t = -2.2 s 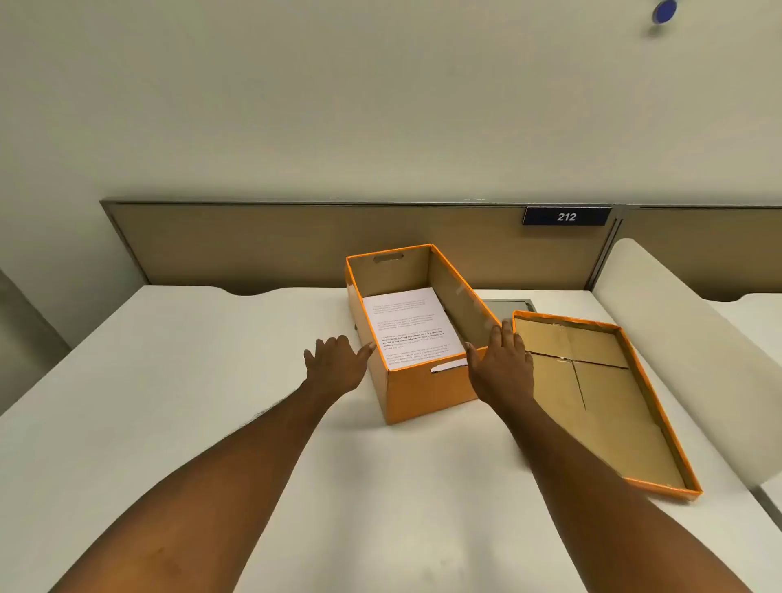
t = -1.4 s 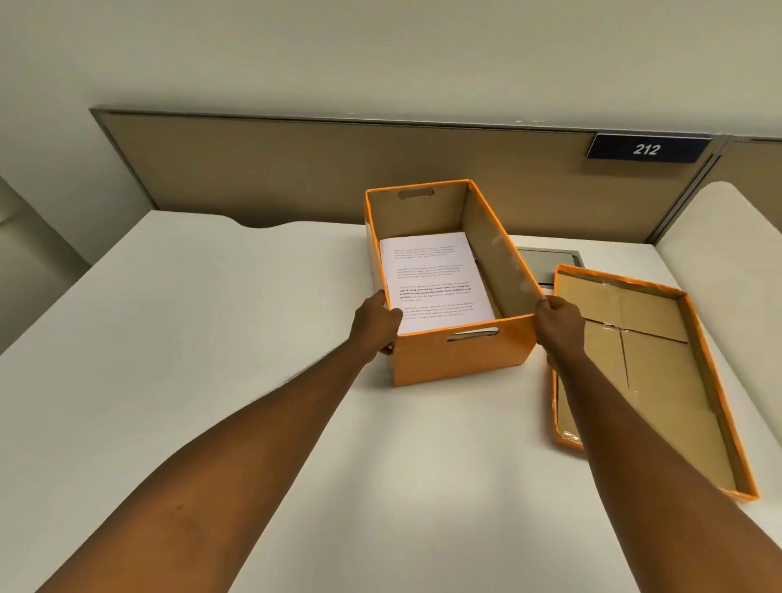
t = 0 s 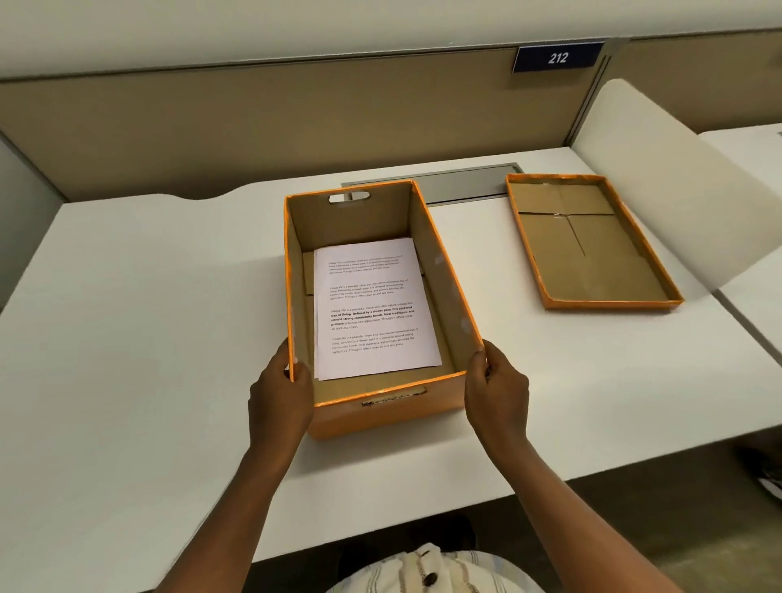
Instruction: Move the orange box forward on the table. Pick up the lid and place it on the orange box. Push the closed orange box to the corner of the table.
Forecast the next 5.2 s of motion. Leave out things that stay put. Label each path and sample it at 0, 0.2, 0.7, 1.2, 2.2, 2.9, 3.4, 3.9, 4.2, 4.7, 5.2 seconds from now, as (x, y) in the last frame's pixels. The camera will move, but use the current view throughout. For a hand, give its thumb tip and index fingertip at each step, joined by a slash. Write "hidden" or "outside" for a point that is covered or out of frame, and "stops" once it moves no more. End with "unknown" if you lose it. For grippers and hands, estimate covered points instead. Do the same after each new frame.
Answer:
orange box lid: (584, 240) (584, 240) (584, 240) (584, 240) (583, 239) (600, 151) (467, 182) (392, 225) (378, 262) (373, 284) (372, 293)
left hand: (297, 362)/(296, 339) (297, 362)/(293, 341) (392, 312)/(362, 294) (586, 286)/(559, 294) (534, 283)/(540, 275) (608, 114)/(584, 151) (464, 173)/(427, 161) (321, 250)/(313, 240) (320, 289)/(307, 286) (308, 310)/(298, 302) (313, 316)/(301, 316)
right hand: (484, 352)/(464, 359) (485, 353)/(464, 360) (529, 327)/(524, 324) (624, 289)/(631, 285) (688, 288)/(685, 280) (670, 206)/(683, 200) (451, 284)/(495, 207) (493, 250)/(490, 262) (479, 285)/(474, 294) (461, 308)/(459, 316) (451, 303)/(463, 315)

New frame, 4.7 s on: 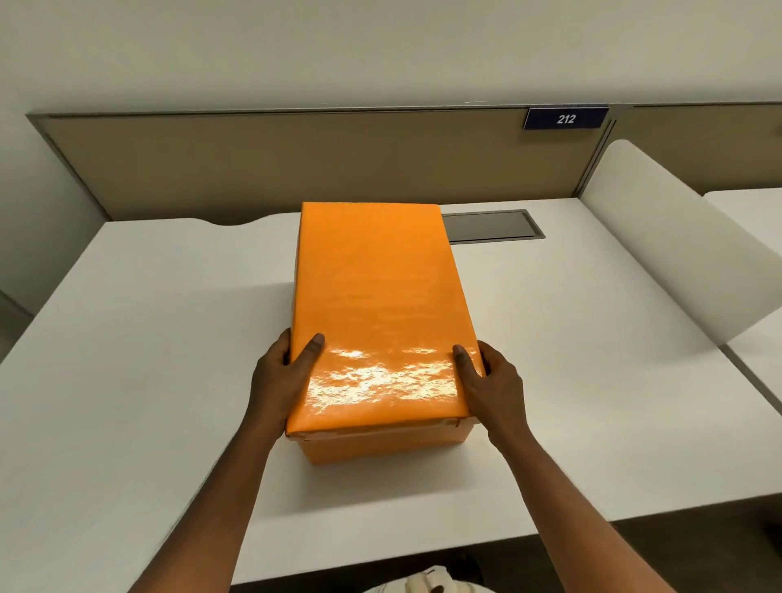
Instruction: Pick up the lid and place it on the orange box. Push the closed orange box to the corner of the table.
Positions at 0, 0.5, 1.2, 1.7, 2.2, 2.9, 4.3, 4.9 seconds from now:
orange cardboard box: (385, 445) (385, 445) (385, 445) hidden hidden (381, 437) (311, 429) (52, 339)
orange box lid: (379, 315) (376, 324) (376, 333) (381, 339) (384, 343) (384, 321) (323, 303) (135, 243)
left hand: (315, 334)/(306, 327) (319, 341)/(307, 341) (309, 283)/(300, 283) (316, 243)/(293, 230) (320, 244)/(298, 231) (324, 305)/(306, 321) (249, 309)/(241, 320) (25, 241)/(39, 255)
right hand: (459, 343)/(457, 351) (450, 337)/(461, 350) (422, 313)/(445, 281) (407, 248)/(426, 228) (397, 245)/(420, 224) (434, 295)/(455, 276) (399, 302)/(390, 310) (187, 233)/(181, 243)

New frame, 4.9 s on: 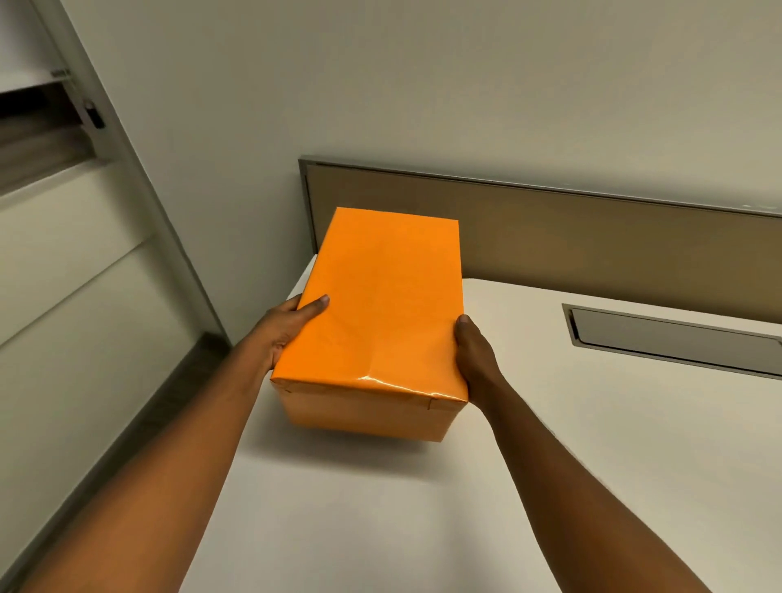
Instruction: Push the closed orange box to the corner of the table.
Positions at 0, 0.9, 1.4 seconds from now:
orange cardboard box: (364, 419) (339, 354) (342, 351)
orange box lid: (385, 300) (360, 269) (362, 269)
left hand: (331, 295)/(316, 299) (313, 266)/(304, 269) (316, 253)/(293, 246)
right hand: (466, 314)/(451, 319) (418, 276)/(412, 283) (423, 270)/(428, 291)

